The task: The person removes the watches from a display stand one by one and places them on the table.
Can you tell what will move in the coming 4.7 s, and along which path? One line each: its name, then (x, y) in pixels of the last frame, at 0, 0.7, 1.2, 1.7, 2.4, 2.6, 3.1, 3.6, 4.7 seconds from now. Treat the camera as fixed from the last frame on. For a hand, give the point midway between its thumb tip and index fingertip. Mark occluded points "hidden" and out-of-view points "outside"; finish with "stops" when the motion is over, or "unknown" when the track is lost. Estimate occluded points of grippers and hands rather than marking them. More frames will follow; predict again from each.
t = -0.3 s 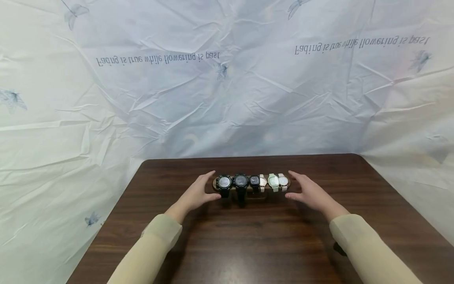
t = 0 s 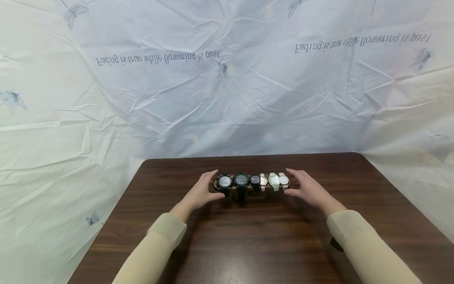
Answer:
white watch with large round dial: (284, 181) (284, 181) (284, 182) (284, 182) (290, 181) (290, 182) (293, 184) (295, 190) (290, 205)
right hand: (288, 181) (283, 182) (284, 183) (284, 184) (288, 184) (289, 184) (293, 187) (295, 193) (291, 206)

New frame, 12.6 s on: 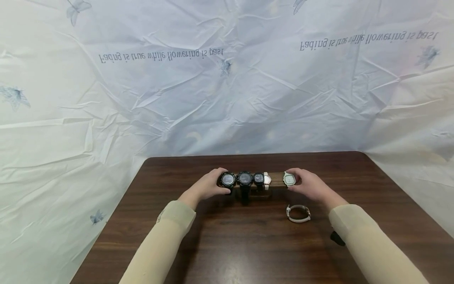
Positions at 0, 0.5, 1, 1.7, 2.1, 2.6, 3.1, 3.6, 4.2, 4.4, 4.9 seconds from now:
mint green digital watch: (289, 180) (293, 180) (295, 180) (299, 185) (301, 188) (297, 192) (290, 196) (282, 200) (274, 203) (273, 204) (271, 205)
right hand: (290, 181) (294, 182) (295, 182) (300, 187) (302, 190) (297, 193) (290, 196) (283, 201) (275, 205) stops

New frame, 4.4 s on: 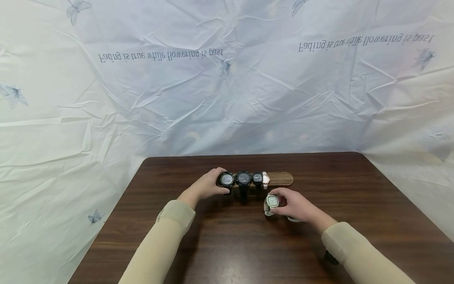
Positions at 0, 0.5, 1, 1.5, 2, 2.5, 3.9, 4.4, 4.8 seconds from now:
mint green digital watch: (272, 204) (269, 205) (272, 206) (270, 210) (270, 213) stops
right hand: (271, 204) (271, 205) (277, 207) (279, 212) (280, 216) (281, 218) (281, 212) (281, 201) (278, 194)

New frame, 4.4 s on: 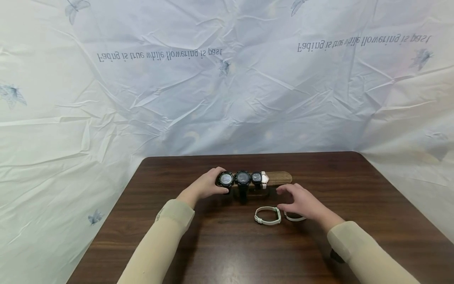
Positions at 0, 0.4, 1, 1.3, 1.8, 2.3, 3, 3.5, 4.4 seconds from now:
right hand: (279, 201) (277, 193) (274, 187) (273, 186) (269, 183) (266, 182) stops

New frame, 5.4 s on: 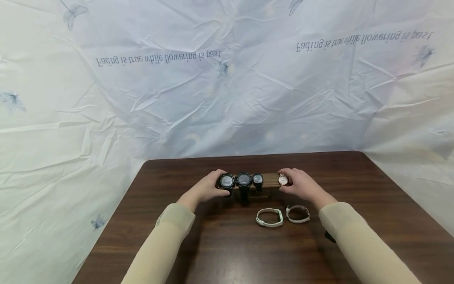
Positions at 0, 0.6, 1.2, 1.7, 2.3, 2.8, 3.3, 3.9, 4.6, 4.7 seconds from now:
small rose gold watch with white strap: (282, 181) (292, 181) (296, 184) (296, 189) (287, 193) (276, 195) (263, 200) (256, 205) (246, 212) (244, 214)
right hand: (281, 182) (291, 182) (296, 186) (296, 190) (286, 195) (275, 197) (263, 202) (257, 206) (246, 214) (245, 215)

